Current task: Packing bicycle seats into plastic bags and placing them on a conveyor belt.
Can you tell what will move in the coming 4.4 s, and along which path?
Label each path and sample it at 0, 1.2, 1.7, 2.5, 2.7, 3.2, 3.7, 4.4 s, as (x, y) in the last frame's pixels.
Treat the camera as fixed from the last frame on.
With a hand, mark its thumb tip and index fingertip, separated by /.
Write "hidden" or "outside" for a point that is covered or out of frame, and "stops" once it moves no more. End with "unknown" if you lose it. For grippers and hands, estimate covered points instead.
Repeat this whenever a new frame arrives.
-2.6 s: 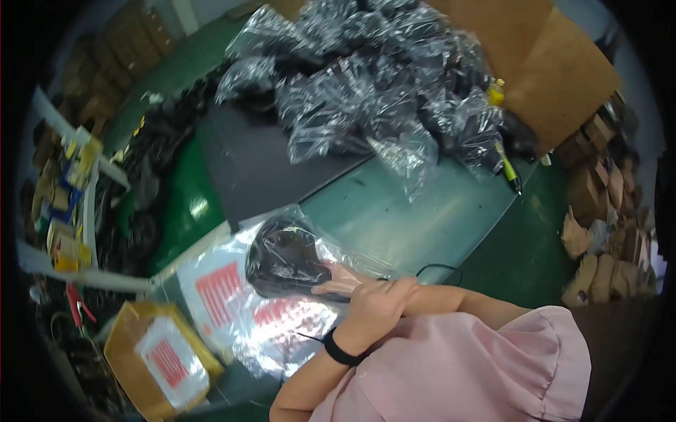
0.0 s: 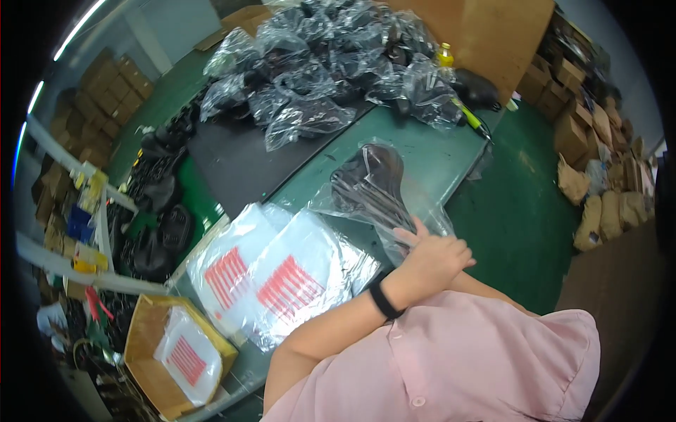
black bicycle seat: (175, 228) (175, 228) (194, 207) (249, 240) (313, 266) (364, 183) (355, 187) (344, 193)
clear plastic bag with red print: (301, 280) (301, 280) (301, 280) (301, 280) (301, 280) (301, 296) (287, 290) (284, 288)
left hand: (464, 263)/(460, 255) (223, 282)/(214, 281) (194, 225)/(192, 231) (253, 239)/(257, 218) (278, 245)/(279, 233) (251, 290)/(247, 283) (234, 270)/(227, 261) (309, 249)/(300, 252)
right hand: (400, 254)/(401, 229) (301, 255)/(287, 231) unknown

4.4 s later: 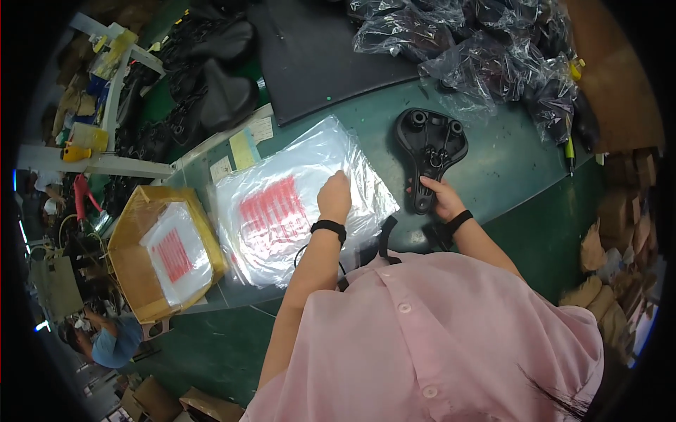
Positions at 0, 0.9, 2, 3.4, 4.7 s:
black bicycle seat: (429, 150) (425, 142) (329, 158) hidden hidden
black bicycle seat: (226, 98) (226, 98) (226, 98) (234, 89) (420, 168)
clear plastic bag with red print: (301, 200) (305, 191) (313, 220) hidden hidden
clear plastic bag with red print: hidden hidden hidden (322, 192) (306, 185)
left hand: (352, 181)/(340, 179) (326, 168)/(328, 171) (286, 196)/(293, 199) (231, 102)/(237, 111) (371, 172)/(356, 168)
right hand: (422, 178)/(418, 174) (434, 176)/(428, 166) (366, 196)/(356, 167) (401, 35)/(409, 24) (440, 191)/(430, 204)

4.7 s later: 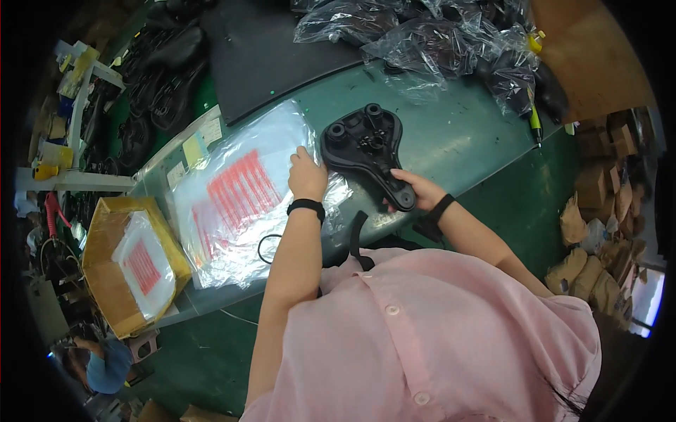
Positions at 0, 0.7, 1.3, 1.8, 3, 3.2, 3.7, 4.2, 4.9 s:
black bicycle seat: (365, 148) (337, 115) (289, 135) (274, 145) (234, 228) (237, 223) (232, 168) outside hidden
black bicycle seat: (172, 105) (172, 105) (172, 105) (172, 105) (172, 105) (172, 105) (172, 105) (172, 105) (253, 162)
clear plastic bag with red print: (259, 181) (260, 183) (268, 199) (258, 218) (217, 210) (207, 218) (248, 168) outside hidden
left hand: (321, 161)/(306, 158) (286, 172)/(285, 179) (215, 204)/(218, 202) (230, 190)/(233, 192) (190, 218)/(202, 217) (194, 219)/(194, 217) (360, 192)/(368, 176) (160, 127)/(166, 135) (188, 156)/(197, 168)
right hand: (393, 172)/(384, 186) (372, 170)/(353, 147) (314, 174)/(308, 149) (327, 187)/(309, 153) (284, 218)/(258, 204) (286, 221)/(262, 206) (273, 198)/(261, 167) outside (279, 167)/(257, 118)

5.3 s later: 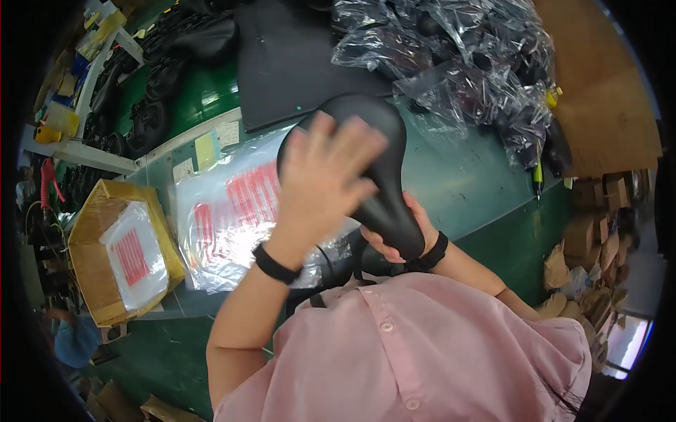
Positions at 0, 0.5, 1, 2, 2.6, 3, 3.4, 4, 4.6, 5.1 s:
black bicycle seat: (359, 169) (404, 170) (400, 181) (311, 162) (286, 164) (288, 200) (301, 176) outside hidden hidden
black bicycle seat: (148, 126) (148, 126) (148, 126) (148, 126) (148, 126) (148, 126) (148, 126) (148, 126) (146, 129) (221, 175)
clear plastic bag with red print: (259, 195) (284, 193) (288, 192) (271, 213) (279, 235) (270, 200) (319, 182) outside hidden hidden
left hand: (363, 182)/(372, 140) (356, 177)/(337, 172) (311, 185)/(309, 187) (255, 210)/(253, 217) (241, 197)/(244, 190) (266, 215)/(273, 216) (436, 234)/(438, 232) (177, 149)/(177, 147) (155, 143)/(151, 158) (196, 208)/(189, 182)
right hand: (406, 187)/(367, 211) (417, 214)/(441, 170) (405, 216)/(400, 210) (327, 190)/(318, 195) (334, 207)/(332, 170) (337, 220)/(330, 195) (325, 212)/(331, 185) outside (329, 184)/(325, 182) (307, 165)/(284, 95)

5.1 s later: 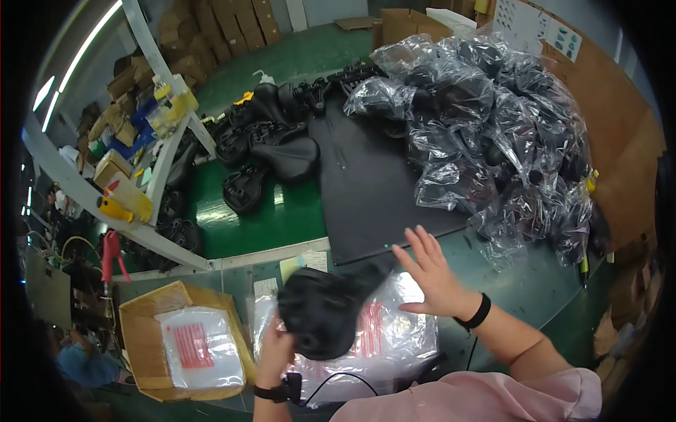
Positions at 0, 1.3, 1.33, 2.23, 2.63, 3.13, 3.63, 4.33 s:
black bicycle seat: (325, 309) (490, 308) (488, 309) (418, 298) (416, 284) (374, 342) (396, 317) (577, 86)
clear plastic bag with red print: (380, 327) (370, 320) (364, 322) (364, 333) (364, 342) (353, 361) (393, 306) (582, 92)
left hand: (295, 331)/(285, 304) (426, 322)/(412, 314) (423, 320)/(410, 314) (408, 333)/(403, 333) (326, 357)/(326, 354) (325, 330)/(333, 328) (374, 365)/(378, 357) (173, 235)/(178, 235)
right hand: (407, 308)/(396, 251) (498, 329)/(517, 296) (497, 332)/(517, 298) (427, 339)/(418, 321) (422, 319)/(422, 300) (418, 344)/(410, 325) (424, 346)/(419, 333) (570, 108)/(566, 96)

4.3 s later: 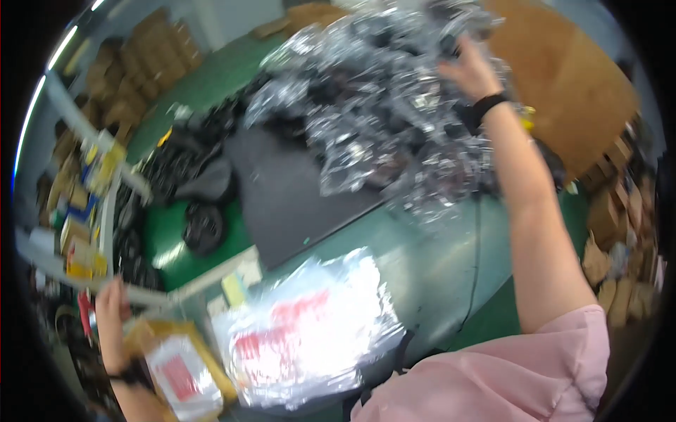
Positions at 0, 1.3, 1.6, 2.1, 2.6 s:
black bicycle seat: (203, 227) (315, 320) (364, 291) (423, 279) (418, 285)
clear plastic bag with red print: (322, 311) (322, 311) (322, 311) (322, 311) (307, 330)
left hand: (117, 286)/(122, 286) (261, 340)/(252, 322) (380, 327)/(368, 293) (302, 343)/(289, 327) (362, 302)/(355, 304)
right hand: (448, 51)/(445, 41) (373, 346)/(354, 337) (420, 311)/(391, 340) (447, 301)/(454, 268) (437, 303)/(432, 298)

